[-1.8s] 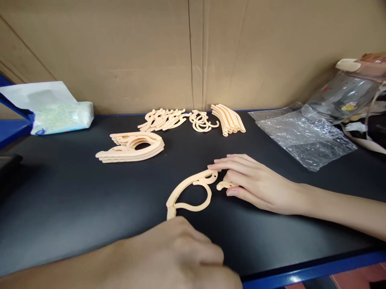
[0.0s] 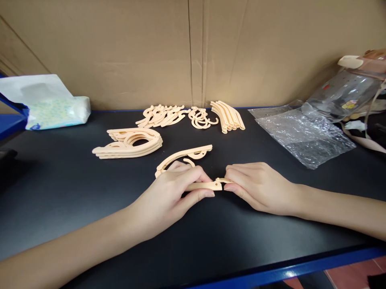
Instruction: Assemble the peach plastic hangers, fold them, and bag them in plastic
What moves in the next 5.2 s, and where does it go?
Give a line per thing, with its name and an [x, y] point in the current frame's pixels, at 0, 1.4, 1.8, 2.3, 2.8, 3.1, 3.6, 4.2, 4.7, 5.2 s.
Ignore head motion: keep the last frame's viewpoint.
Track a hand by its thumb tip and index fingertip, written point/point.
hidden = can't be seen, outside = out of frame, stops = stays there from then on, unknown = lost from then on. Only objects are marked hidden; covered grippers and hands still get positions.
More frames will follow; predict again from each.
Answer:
peach folding hanger: [172, 167] [175, 162] [175, 162] [175, 162] [177, 164] [178, 165] [186, 180] [185, 183] [188, 186] [187, 186]
peach hanger end piece: [226, 181] [231, 178] [231, 182] [229, 184] [229, 193] [232, 195] hidden hidden [259, 179] [232, 175]
left hand: [210, 191]/[209, 193] [208, 187]/[208, 188] [209, 187]/[209, 188] [210, 188]/[208, 187] [212, 191]/[213, 192] [212, 197]/[213, 189] [195, 167]/[200, 159] [191, 162]/[189, 159] [181, 158]/[188, 159] [181, 158]/[189, 159]
right hand: [225, 185]/[234, 192] [220, 188]/[237, 190] [222, 188]/[237, 192] [221, 189]/[235, 194] [219, 195]/[230, 196] [220, 203]/[234, 198] [224, 221]/[226, 212] [228, 207]/[225, 204] [228, 211]/[236, 205] [228, 213]/[234, 205]

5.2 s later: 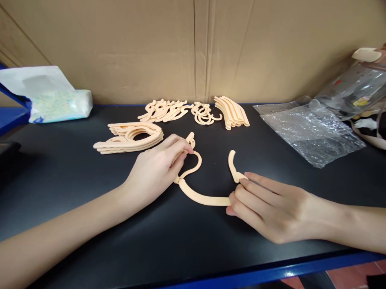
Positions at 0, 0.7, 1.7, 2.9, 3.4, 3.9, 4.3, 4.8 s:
peach folding hanger: [190, 181] [191, 182] [199, 177] [218, 169] [219, 165] [215, 174] [214, 176] [168, 114]
peach hanger end piece: [235, 172] [214, 177] hidden [199, 149] [195, 154] [195, 175] [195, 180] hidden
left hand: [184, 153]/[191, 154] [185, 153]/[192, 154] [187, 154]/[198, 152] [201, 172]/[207, 159] [201, 168]/[206, 163] [210, 195]/[213, 150] [212, 197]/[213, 153] [173, 138]/[159, 99]
right hand: [231, 210]/[237, 202] [226, 206]/[221, 189] [236, 187]/[219, 187] [227, 182]/[235, 168] [224, 187]/[226, 157] [230, 192]/[224, 163] [228, 203]/[225, 157] [238, 171]/[233, 141]

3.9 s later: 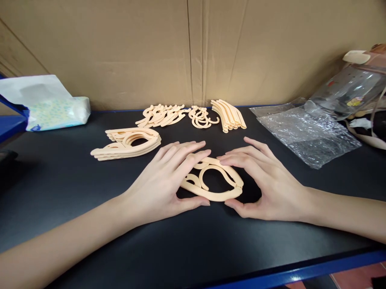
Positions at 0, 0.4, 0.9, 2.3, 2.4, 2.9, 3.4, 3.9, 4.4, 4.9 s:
peach folding hanger: [212, 178] [212, 180] [164, 122] [131, 137] stops
left hand: [208, 199]/[210, 155] [210, 202]/[210, 157] [169, 144]/[155, 106] [133, 146]/[133, 128] [131, 147]/[133, 126] [124, 150]/[127, 121] [129, 149]/[131, 116] [139, 149]/[141, 118] [140, 148]/[141, 118] [143, 149]/[139, 117]
right hand: [228, 196]/[221, 167] [226, 208]/[221, 161] [234, 175]/[230, 145] [227, 182]/[221, 166] stops

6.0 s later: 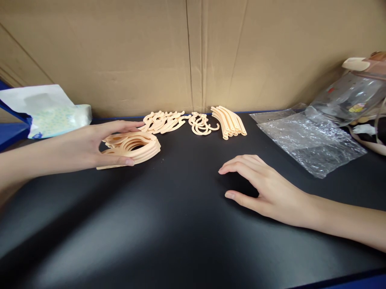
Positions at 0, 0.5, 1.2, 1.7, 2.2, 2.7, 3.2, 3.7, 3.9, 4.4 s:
peach hanger end piece: hidden hidden hidden hidden hidden [166, 135] [167, 139] [172, 143] [180, 151] [200, 204]
left hand: [142, 156]/[139, 127] [143, 157]/[140, 126] [193, 199]/[205, 175] [191, 199]/[202, 174] unknown
right hand: [228, 193]/[222, 177] [228, 193]/[221, 178] [225, 183]/[220, 169] [184, 139]/[180, 134] [169, 142]/[169, 130] [177, 150]/[179, 140] [179, 134]/[176, 137] [178, 138]/[181, 140] [188, 148]/[191, 151] [218, 192]/[206, 192]

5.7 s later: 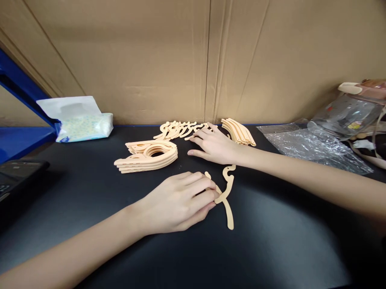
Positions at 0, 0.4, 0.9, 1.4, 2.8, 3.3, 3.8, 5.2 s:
peach hanger end piece: [223, 201] [224, 200] [224, 200] [225, 200] [215, 198] [214, 194] stops
peach hanger hook: hidden hidden hidden [215, 136] [229, 133] [219, 194] [225, 197] [225, 197]
pair of curved peach hanger arms: hidden hidden hidden hidden hidden [251, 134] [249, 137] [260, 140]
clear plastic bag: [318, 149] [318, 149] [318, 149] [318, 149] [318, 149] [318, 149] [318, 149] [334, 154]
left hand: [214, 201]/[218, 200] [214, 201]/[217, 200] [214, 201]/[217, 200] [217, 217]/[228, 193] [210, 192]/[216, 161] [207, 186]/[219, 174] [205, 186]/[221, 178] [205, 186]/[219, 179]
right hand: [188, 153]/[191, 141] [185, 152]/[186, 137] [186, 152]/[186, 140] [215, 135]/[214, 134] [222, 136]/[222, 139] [231, 194]/[229, 197] [238, 147]/[237, 147] [259, 143]/[261, 146]

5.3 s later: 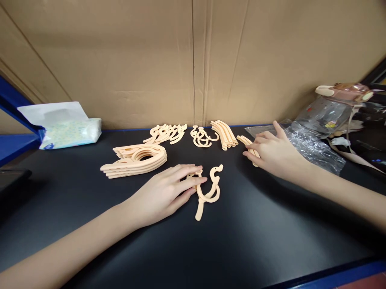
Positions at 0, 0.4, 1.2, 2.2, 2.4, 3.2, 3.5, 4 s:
peach hanger end piece: [214, 185] [218, 198] [241, 212] stops
peach hanger end piece: [200, 197] [203, 216] [207, 221] stops
peach hanger hook: [211, 199] [212, 219] [227, 227] [227, 227] [227, 227] [228, 232] [225, 246] [230, 148]
pair of curved peach hanger arms: [249, 148] [241, 177] [210, 170] [208, 169] [208, 170] stops
clear plastic bag: [310, 150] [305, 158] [302, 156] [302, 161] stops
left hand: [192, 188]/[206, 181] [199, 202]/[216, 197] [192, 192]/[210, 182] [191, 186]/[200, 173] [191, 187]/[202, 174] [193, 186]/[201, 166] [193, 184]/[195, 174] [193, 182]/[182, 178]
right hand: [246, 151]/[251, 152] [238, 191]/[236, 181] [216, 165]/[206, 164] [237, 185]/[227, 185] [238, 179]/[230, 179] [227, 207]/[217, 207] [232, 215]/[222, 212] [235, 159]/[231, 160]

